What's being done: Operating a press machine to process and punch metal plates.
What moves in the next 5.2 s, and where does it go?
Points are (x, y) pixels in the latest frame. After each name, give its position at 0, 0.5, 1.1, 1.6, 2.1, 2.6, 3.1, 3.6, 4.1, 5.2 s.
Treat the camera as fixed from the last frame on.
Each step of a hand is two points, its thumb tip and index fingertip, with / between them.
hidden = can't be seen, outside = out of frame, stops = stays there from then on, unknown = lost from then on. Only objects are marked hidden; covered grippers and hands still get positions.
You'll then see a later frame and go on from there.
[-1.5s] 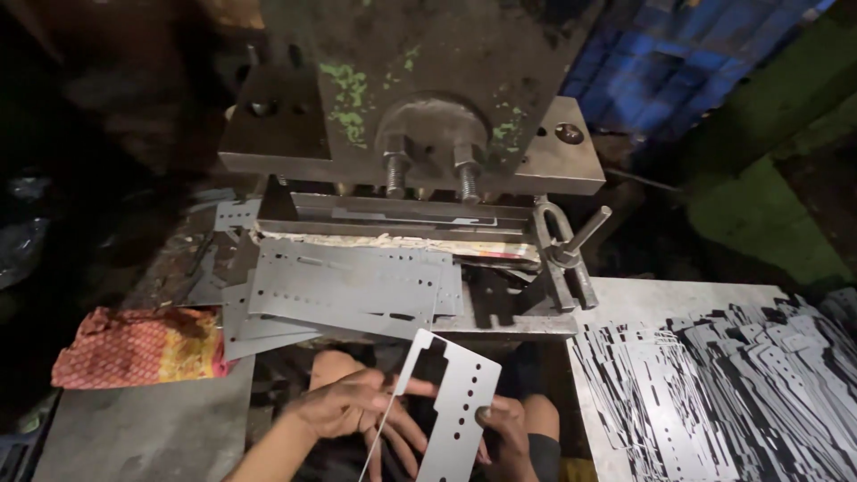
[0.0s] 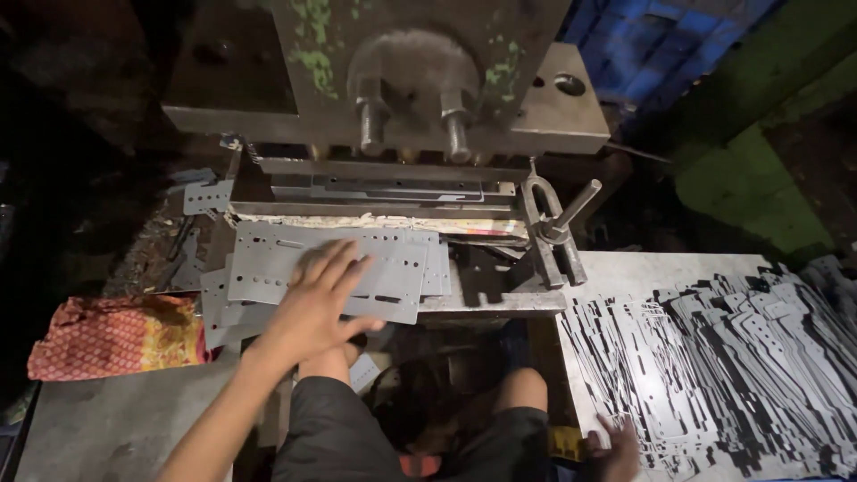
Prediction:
grey perforated metal plate: (399, 187) (399, 187) (486, 352) hidden hidden hidden hidden hidden hidden hidden
grey perforated metal plate: (328, 272) (203, 231) (390, 168) (399, 186) (399, 186) (399, 186) (420, 220) (439, 375) (431, 379) (399, 185)
grey perforated metal plate: hidden hidden (318, 252) (324, 266) (326, 265) (308, 250) (333, 235) (399, 180) (399, 180) (446, 347)
left hand: (373, 313)/(369, 256) (228, 301)/(230, 296) (392, 179)/(411, 197) (346, 311)/(357, 270) (366, 298)/(364, 277) (299, 262)/(307, 246) (309, 271)/(321, 281) (397, 212)/(413, 235) (393, 350)/(427, 326) (377, 180)/(401, 193)
right hand: (626, 421)/(623, 414) (488, 320)/(486, 305) (580, 388)/(557, 391) (593, 417)/(587, 403) (461, 382)/(465, 363) (469, 329)/(470, 312) (474, 236)/(458, 266) (517, 393)/(499, 409) (487, 319)/(479, 320) (516, 370)/(502, 398)

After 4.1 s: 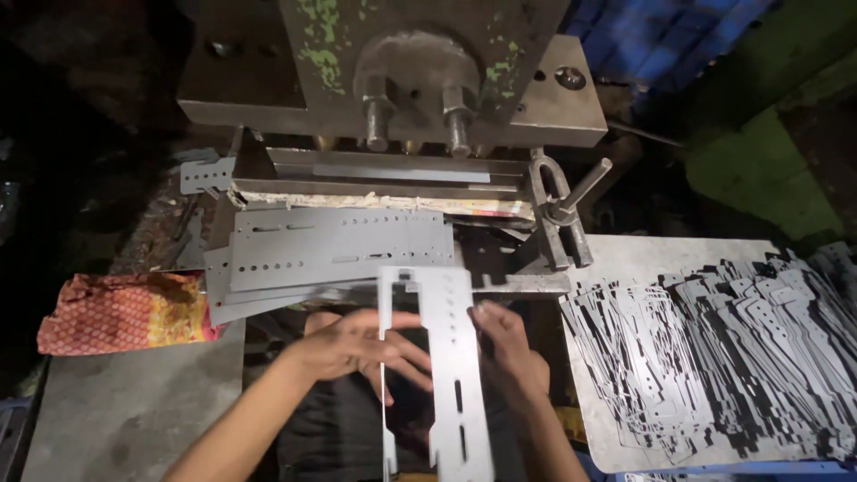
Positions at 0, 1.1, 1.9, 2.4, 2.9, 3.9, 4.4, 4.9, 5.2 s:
grey perforated metal plate: (431, 378) (402, 178) (397, 167) (393, 182) (392, 180) (399, 171) (399, 171) (399, 171) (443, 266)
grey perforated metal plate: (402, 174) (448, 344) (451, 350) (446, 360) (446, 368) (454, 372) (433, 407) (307, 301) (363, 192)
left hand: (392, 348)/(428, 323) (379, 172)/(403, 186) (407, 164)/(418, 170) (404, 172)/(412, 170) (412, 192)/(421, 187) (400, 180)/(412, 196) (420, 370)/(452, 352) (274, 332)/(270, 290) (334, 215)/(346, 198)
right hand: (490, 316)/(481, 316) (518, 368)/(502, 396) (513, 376)/(512, 378) (513, 388)/(505, 400) (514, 398)/(500, 416) (520, 407)/(506, 426) (502, 367)/(492, 370) (465, 201)/(447, 200) (530, 288)/(519, 307)

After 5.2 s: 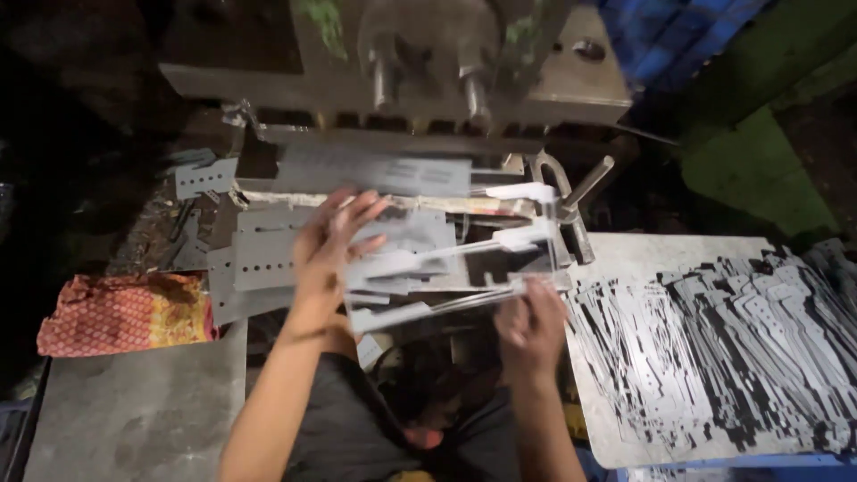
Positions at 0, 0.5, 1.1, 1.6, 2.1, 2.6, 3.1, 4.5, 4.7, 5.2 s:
grey perforated metal plate: (375, 187) (421, 175) (421, 175) (516, 254) hidden hidden hidden hidden hidden hidden
grey perforated metal plate: (315, 249) (339, 250) (331, 258) (223, 273) (329, 216) (409, 173) (402, 175) (446, 371) (443, 371) (381, 385)
grey perforated metal plate: hidden hidden hidden hidden hidden (334, 263) (331, 260) (403, 170) stops
left hand: (341, 210)/(352, 194) (400, 281)/(383, 227) (335, 313)/(348, 233) (237, 299)/(239, 226) unknown
right hand: (536, 283)/(525, 302) (702, 438)/(673, 425) (475, 218)/(462, 218) (562, 305)/(551, 312) (520, 377)/(513, 373) (455, 383)/(443, 384) (472, 385)/(460, 387) (508, 375)/(489, 382) (501, 361)/(481, 367) (429, 351)/(431, 371)

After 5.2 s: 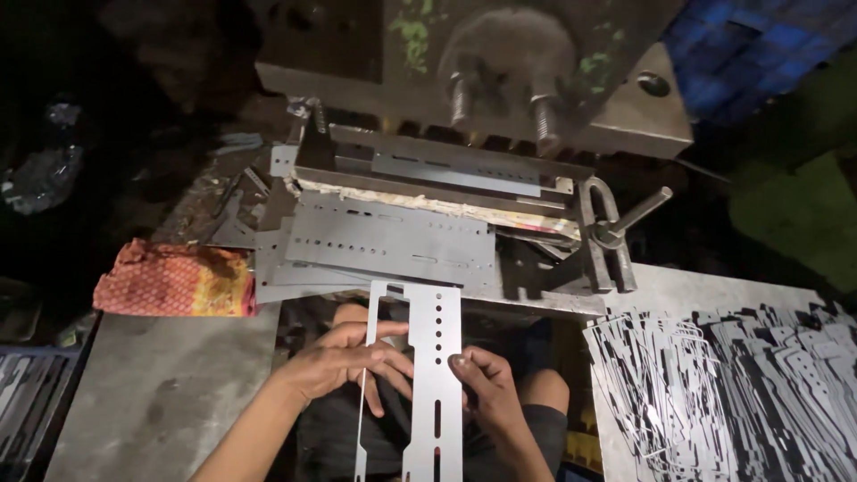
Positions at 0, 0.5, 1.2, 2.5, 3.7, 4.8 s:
grey perforated metal plate: (411, 388) (363, 321) (448, 178) (463, 167) (555, 359) hidden
grey perforated metal plate: (455, 175) (455, 175) (508, 341) (460, 341) (461, 171) (449, 184)
left hand: (378, 348)/(414, 329) (315, 331)/(339, 301) (422, 184)/(434, 187) (422, 342)/(452, 313) (452, 177)/(461, 192) (369, 364)/(379, 364)
right hand: (460, 360)/(460, 380) (495, 219)/(476, 224) (565, 386)/(548, 413) (576, 367)/(543, 370) (606, 407)/(594, 410) (501, 271)/(492, 264)

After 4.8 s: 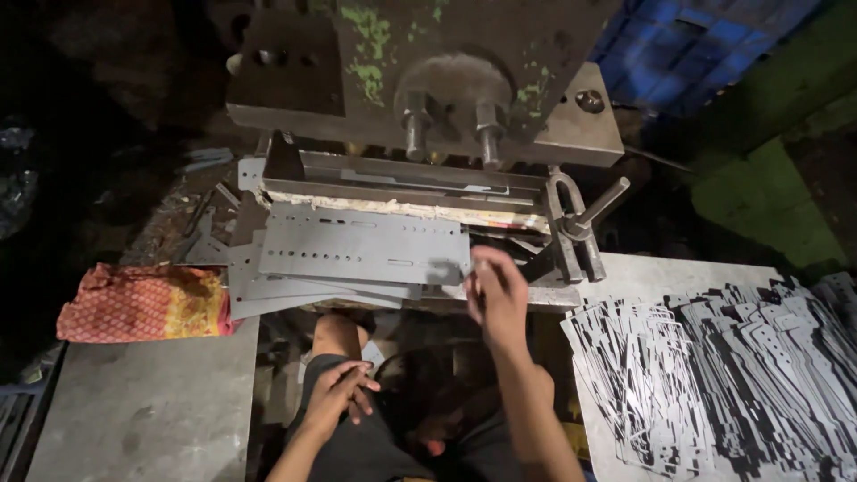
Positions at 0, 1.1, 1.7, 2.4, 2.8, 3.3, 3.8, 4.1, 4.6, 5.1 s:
bunch of slotted metal strips: hidden hidden hidden hidden hidden hidden (250, 182) (237, 170) (174, 220) (435, 302)
left hand: (358, 366)/(368, 365) (314, 357)/(320, 348) (203, 262)/(199, 247) (249, 166)/(257, 157) (237, 146)/(246, 137) (286, 164)/(290, 145) (267, 173)/(278, 141) (264, 164)/(275, 137) (123, 247)/(130, 234) (381, 339)/(378, 313)
right hand: (482, 264)/(473, 258) (562, 392)/(553, 383) (482, 259)/(492, 235) (634, 273)/(637, 265) (583, 198)/(582, 187) (589, 185)/(569, 194) (590, 211)/(582, 206) (594, 221)/(590, 204) (641, 220)/(636, 210) (481, 334)/(486, 267)

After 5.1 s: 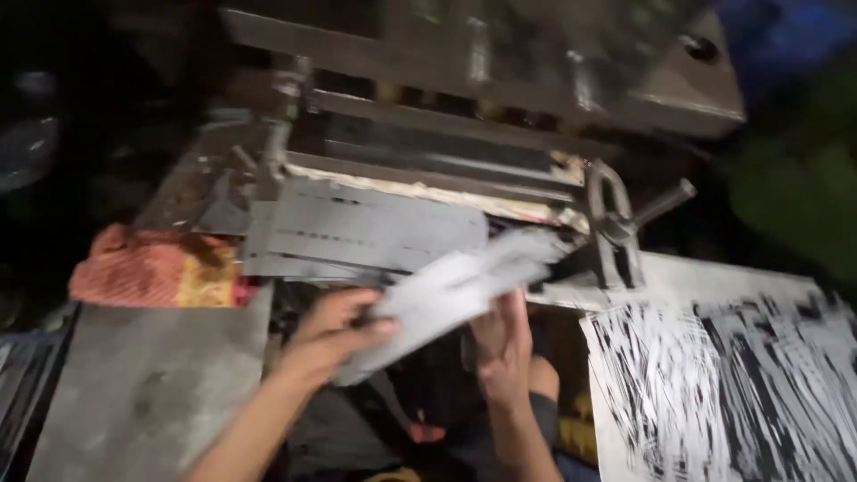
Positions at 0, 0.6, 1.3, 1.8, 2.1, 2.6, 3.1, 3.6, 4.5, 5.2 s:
bunch of slotted metal strips: (449, 297) (604, 266) (559, 236) (551, 232) (554, 234) (530, 223) (515, 219) (478, 194) (470, 240) (460, 245)
pile of thin metal scrap frames: (656, 388) (656, 388) (651, 388) (632, 386) (620, 384) (614, 382) (625, 392) (612, 410) (609, 457) outside
left hand: (387, 327)/(387, 300) (576, 321)/(584, 240) (551, 276)/(577, 241) (547, 277)/(573, 242) (548, 279)/(571, 241) (535, 269)/(555, 235) (526, 260)/(543, 227) (498, 230)/(504, 211) (471, 232)/(480, 223) (452, 233)/(455, 234)
right hand: (495, 340)/(508, 268) (585, 245)/(641, 203) (651, 388)/(714, 409) (578, 405)/(655, 400) (669, 428)/(719, 449) (669, 437)/outside (669, 449)/outside outside outside outside

